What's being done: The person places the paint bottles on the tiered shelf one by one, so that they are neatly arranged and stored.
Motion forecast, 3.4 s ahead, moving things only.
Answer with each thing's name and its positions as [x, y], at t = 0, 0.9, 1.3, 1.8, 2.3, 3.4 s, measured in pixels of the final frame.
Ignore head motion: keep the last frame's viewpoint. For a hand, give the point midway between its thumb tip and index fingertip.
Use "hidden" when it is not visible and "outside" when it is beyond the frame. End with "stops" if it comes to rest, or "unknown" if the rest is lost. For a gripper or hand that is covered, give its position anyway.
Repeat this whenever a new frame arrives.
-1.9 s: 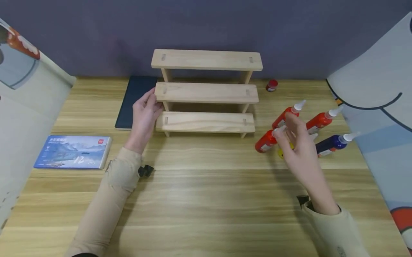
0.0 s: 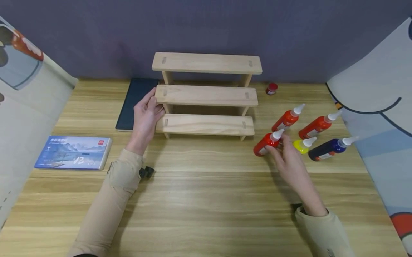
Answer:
red paint bottle: [268, 143] [274, 119] [268, 103] [259, 90] [255, 85] [253, 85]
right hand: [273, 141] [282, 114] [274, 95] [264, 80] [260, 74] [259, 75]

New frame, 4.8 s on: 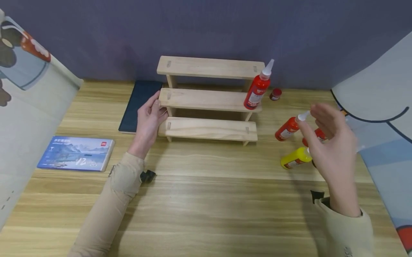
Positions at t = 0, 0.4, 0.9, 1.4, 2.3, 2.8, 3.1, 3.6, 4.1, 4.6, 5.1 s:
yellow paint bottle: [297, 158] [297, 158] [297, 158] [297, 158] [297, 158] [296, 157] [293, 149] [280, 135] [266, 126] [256, 119] [241, 113]
right hand: [311, 112] [321, 134] [310, 147] [303, 153] [304, 154] [303, 151] [300, 144] [285, 128] [271, 118] [259, 110] [244, 102]

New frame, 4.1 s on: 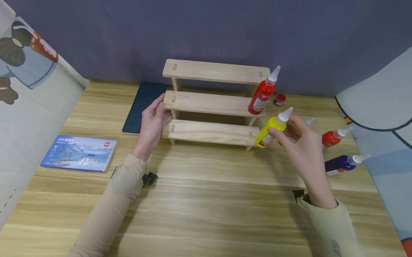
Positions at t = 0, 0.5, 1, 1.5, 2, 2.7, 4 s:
yellow paint bottle: [271, 131] [261, 123] [246, 117] [230, 108] [223, 100] [217, 94] [217, 93]
right hand: [276, 123] [264, 115] [249, 106] [232, 96] [222, 87] [216, 80] [232, 86]

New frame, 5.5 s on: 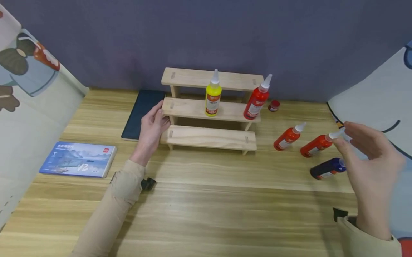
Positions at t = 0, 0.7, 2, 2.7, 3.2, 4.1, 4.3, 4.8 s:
dark blue paint bottle: [329, 168] [329, 168] [328, 169] [328, 169] [325, 168] [306, 157] [300, 153] [282, 147]
right hand: [346, 129] [357, 156] [342, 167] [340, 168] [338, 167] [320, 153] [314, 147] [295, 141]

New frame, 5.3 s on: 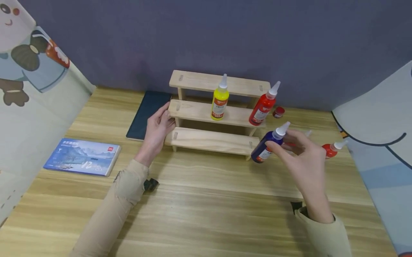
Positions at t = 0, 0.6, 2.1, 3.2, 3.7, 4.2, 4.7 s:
dark blue paint bottle: [267, 146] [242, 136] [194, 108] [179, 99] stops
right hand: [276, 138] [246, 126] [190, 98] [174, 88] [173, 88] [178, 87] [186, 90]

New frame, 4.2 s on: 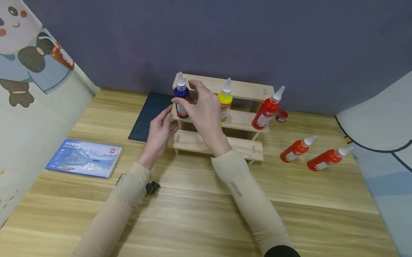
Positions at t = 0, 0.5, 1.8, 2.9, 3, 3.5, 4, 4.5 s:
right hand: [181, 89] [189, 92] [237, 108] [296, 114] [300, 116] [319, 124] [316, 134] [311, 138]

